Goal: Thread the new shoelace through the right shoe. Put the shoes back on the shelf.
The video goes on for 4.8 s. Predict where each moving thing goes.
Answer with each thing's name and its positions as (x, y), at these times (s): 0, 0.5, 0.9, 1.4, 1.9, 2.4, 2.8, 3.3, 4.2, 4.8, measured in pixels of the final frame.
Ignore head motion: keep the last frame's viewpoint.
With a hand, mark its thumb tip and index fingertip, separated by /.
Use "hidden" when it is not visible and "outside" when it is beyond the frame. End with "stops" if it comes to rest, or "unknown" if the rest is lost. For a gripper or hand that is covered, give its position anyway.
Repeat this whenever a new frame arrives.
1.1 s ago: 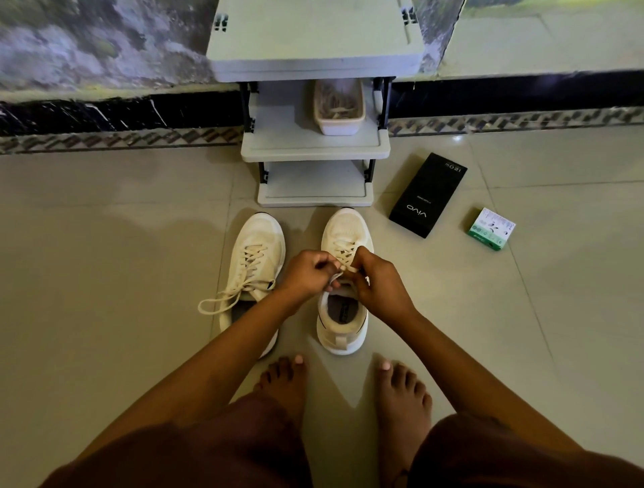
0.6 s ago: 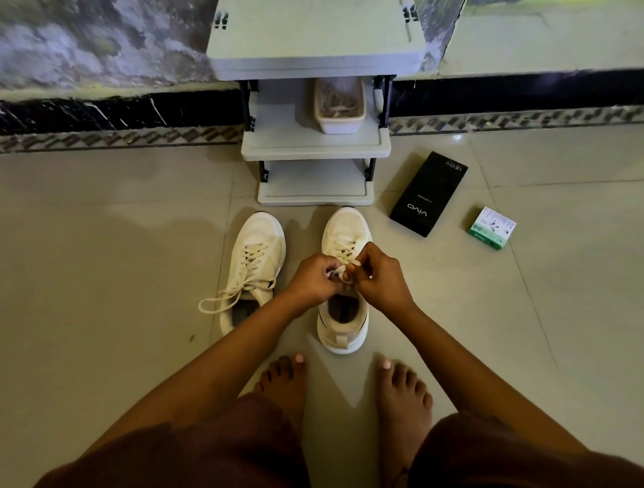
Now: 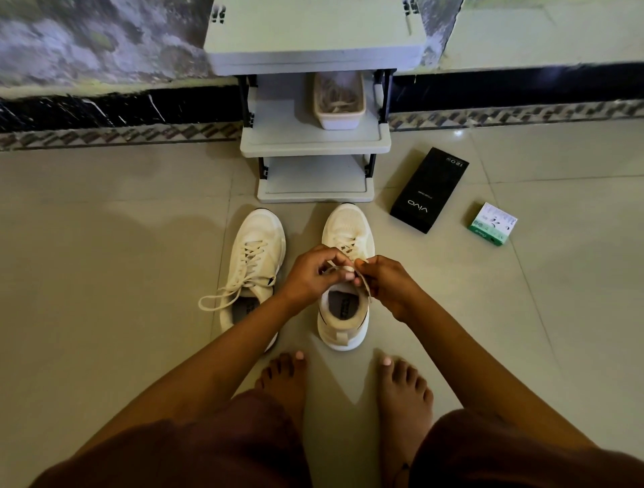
white sneaker: (253, 274) (253, 274) (253, 274) (253, 274) (253, 274) (256, 272) (262, 272) (279, 250) outside outside
white sneaker: (344, 280) (344, 280) (344, 280) (344, 280) (344, 280) (346, 276) (343, 270) (341, 257) outside outside
white shoelace: (347, 263) (344, 271) (342, 274) (345, 275) (345, 275) (342, 276) (337, 270) (334, 245) outside outside
left hand: (351, 274)/(351, 268) (309, 260)/(308, 264) (294, 267)/(290, 271) (294, 269)/(293, 271) (294, 273)/(293, 275) (266, 326)/(256, 314) (263, 320)/(271, 293) (285, 298)/(292, 265) outside outside
right hand: (355, 261)/(356, 267) (380, 263)/(378, 279) (394, 267)/(398, 280) (394, 267)/(396, 283) (393, 266)/(396, 279) (330, 329)/(339, 309) (331, 324)/(326, 300) (330, 312)/(319, 291) outside outside

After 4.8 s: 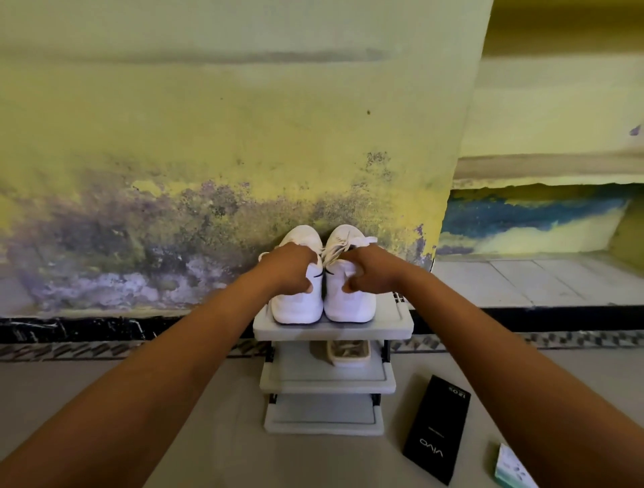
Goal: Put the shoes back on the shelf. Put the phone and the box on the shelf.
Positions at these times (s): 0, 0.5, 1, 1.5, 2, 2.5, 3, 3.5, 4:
white sneaker: (298, 277) (289, 266) (289, 266) (289, 266) (289, 266) (289, 266) (289, 266) hidden hidden
black Vivo phone box: (438, 429) (438, 429) (447, 427) (435, 421) (509, 244) outside outside outside outside
small white and green box: (513, 469) (513, 469) (512, 467) (513, 479) (571, 303) outside outside outside outside
left hand: (312, 284)/(313, 257) (397, 391)/(386, 346) (458, 471)/(433, 419) (458, 468)/(435, 414) (563, 260)/(508, 219) outside outside outside outside
right hand: (347, 286)/(340, 267) (474, 403)/(466, 358) (517, 480)/(515, 436) (507, 485)/(516, 442) (584, 272)/(595, 243) outside outside outside outside

